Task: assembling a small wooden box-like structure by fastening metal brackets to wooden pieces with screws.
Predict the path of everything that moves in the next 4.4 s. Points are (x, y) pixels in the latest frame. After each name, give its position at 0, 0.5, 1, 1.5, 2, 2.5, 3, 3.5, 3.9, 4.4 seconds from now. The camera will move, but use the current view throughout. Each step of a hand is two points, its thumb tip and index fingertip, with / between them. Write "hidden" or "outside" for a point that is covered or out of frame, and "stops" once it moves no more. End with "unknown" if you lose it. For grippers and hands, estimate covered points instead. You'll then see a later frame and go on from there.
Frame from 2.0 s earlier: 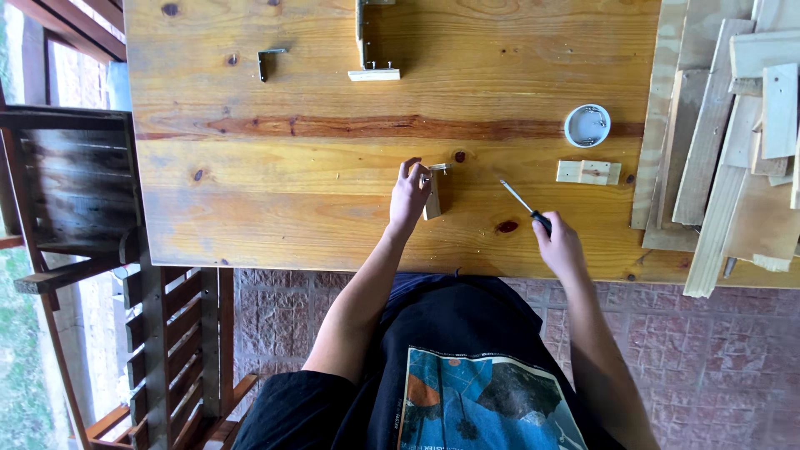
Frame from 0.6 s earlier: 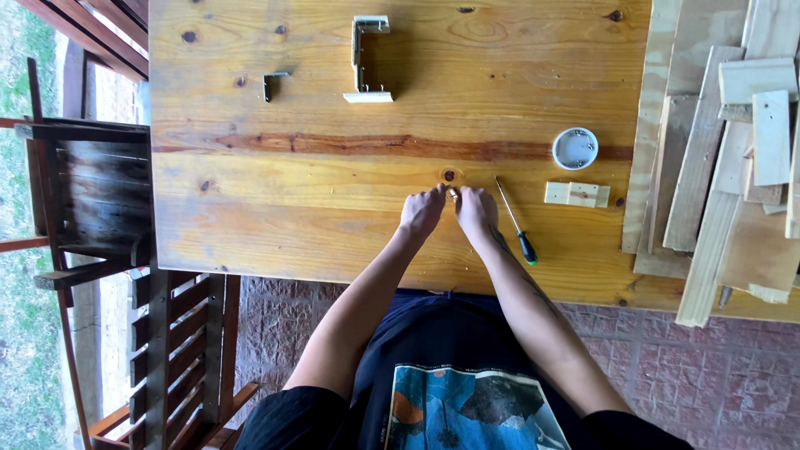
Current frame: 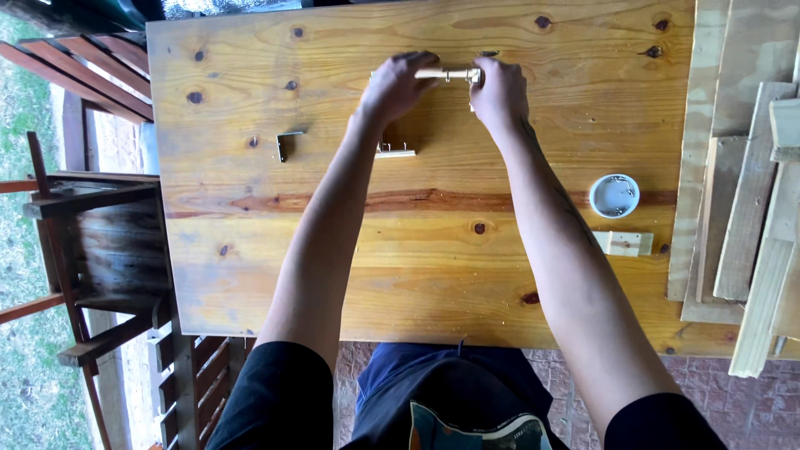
L-shaped wooden corner piece with bracket: (452, 75) (438, 58) (436, 61) (448, 84) stops
small wooden block: (625, 244) (625, 244) (625, 244) (625, 244) (625, 244) (622, 253) (555, 255) (475, 263) (473, 265) hidden
left hand: (437, 82)/(439, 59) (404, 54)/(413, 48) (409, 62)/(409, 50) (436, 151)/(447, 135) (590, 292)/(605, 274) (613, 276)/(628, 249) (546, 271)/(561, 245) (468, 276)/(473, 250) (428, 249)/(425, 233) (300, 165)/(287, 166)
right hand: (482, 82)/(471, 64) (464, 65)/(458, 47) (452, 71)/(452, 53) (475, 129)/(487, 115) (619, 284)/(625, 271) (640, 272)/(642, 247) (570, 277)/(569, 256) (485, 284)/(484, 253) (473, 292)/(479, 244) (428, 254)/(437, 241)

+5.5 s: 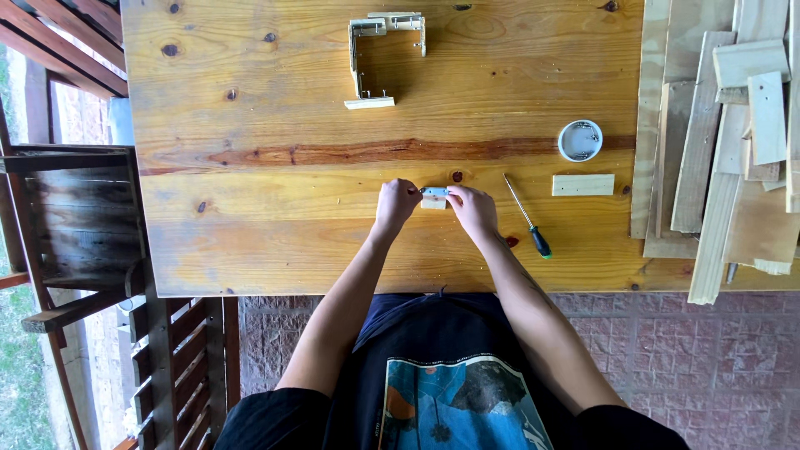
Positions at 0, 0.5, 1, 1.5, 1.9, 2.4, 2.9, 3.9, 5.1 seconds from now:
left hand: (418, 194)/(416, 196) (429, 212)/(427, 183) (428, 200)/(425, 184) (423, 196)/(422, 184) (422, 191)/(422, 180) (425, 192)/(424, 177) (424, 190)/(424, 177) (424, 199)/(419, 196) (440, 210)/(438, 184)
right hand: (448, 194)/(446, 189) (447, 194)/(446, 189) (446, 195)/(444, 191) (443, 190)/(439, 185) (444, 188)/(440, 181) (445, 190)/(441, 182) (443, 190)/(441, 181) (443, 189)/(437, 179) (586, 148)/(583, 134)

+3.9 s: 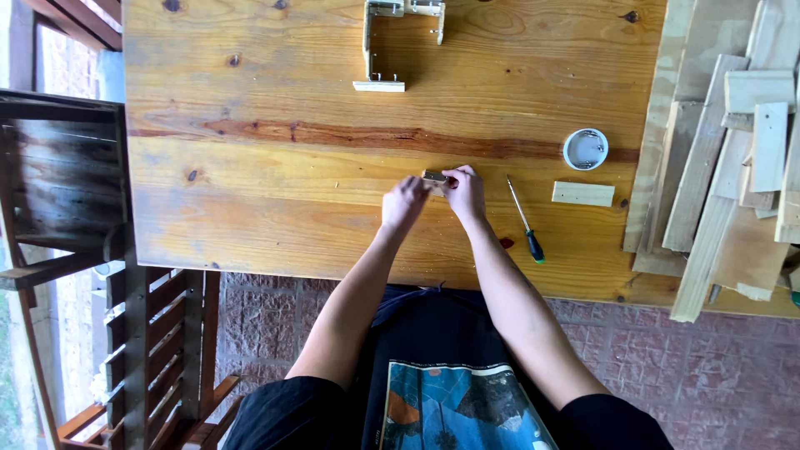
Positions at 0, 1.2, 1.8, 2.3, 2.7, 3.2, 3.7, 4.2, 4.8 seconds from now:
small metal screw: hidden hidden (590, 150) (462, 171) (452, 172) (452, 171) (449, 170) (451, 169) (453, 175)
left hand: (427, 190)/(422, 186) (442, 202)/(442, 176) (439, 196)/(444, 175) (437, 195)/(449, 176) stops
right hand: (448, 181)/(442, 170) (594, 154)/(592, 140) (593, 148)/(596, 142) (466, 169)/(463, 167) (456, 169)/(453, 167) stops

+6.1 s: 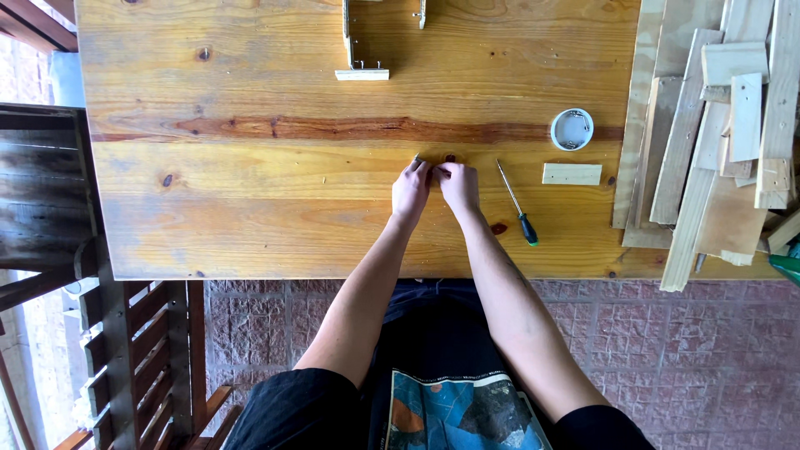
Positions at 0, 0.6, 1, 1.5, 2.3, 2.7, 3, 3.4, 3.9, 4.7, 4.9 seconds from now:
screwdriver with black and green handle: (516, 204) (514, 206) (482, 194) (476, 184) (454, 172) (447, 171) stops
right hand: (434, 168)/(433, 174) (514, 225)/(528, 219) (492, 204)/(500, 193) (484, 192)/(491, 181) (464, 175)/(465, 176) (461, 176)/(461, 179) (456, 169)/(448, 171) (459, 171)/(456, 168) (452, 178)/(454, 168) (451, 180)/(452, 166) (450, 187)/(454, 173)

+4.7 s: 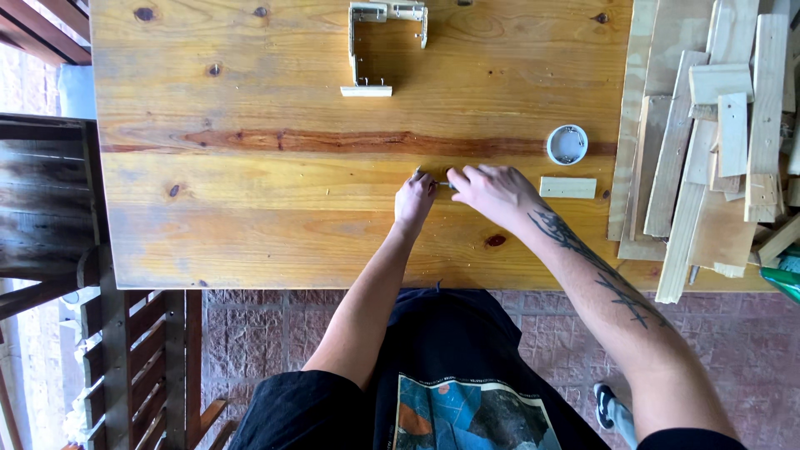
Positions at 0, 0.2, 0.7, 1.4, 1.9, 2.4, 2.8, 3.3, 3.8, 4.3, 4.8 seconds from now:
screwdriver with black and green handle: (454, 186) (451, 184) (456, 183) (448, 180) (447, 184) (451, 184) (447, 183) (449, 184) (450, 182) (456, 185) (505, 195)
right hand: (456, 193)/(457, 179) (455, 200)/(459, 186) (462, 197)/(463, 189) (460, 189)/(461, 189) (464, 187)/(461, 187) (461, 184)/(464, 180) (463, 188)/(460, 184) (468, 190)/(464, 184) (464, 185)/(463, 180) (467, 189)/(469, 184) (514, 210)/(526, 212)

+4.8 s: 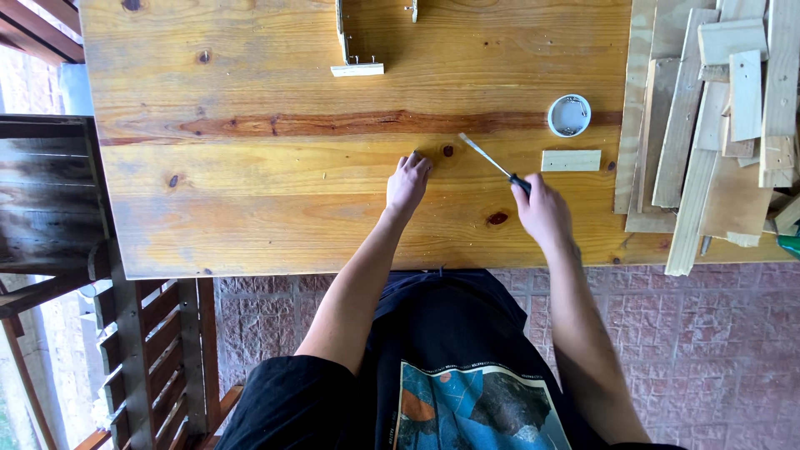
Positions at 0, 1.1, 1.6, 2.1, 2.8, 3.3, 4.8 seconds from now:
screwdriver with black and green handle: (502, 171) (511, 191) stops
left hand: (428, 171)/(429, 169) (424, 193)/(429, 165) (427, 199)/(409, 158) (426, 188)/(415, 153) (422, 187)/(419, 153) (421, 187)/(419, 154) (420, 170)/(419, 161)
right hand: (511, 186)/(525, 187) (568, 128)/(566, 129) (545, 134)/(548, 138) (436, 166)/(435, 174) (433, 158)/(432, 162) (428, 160)/(429, 165) (425, 158)/(428, 162)

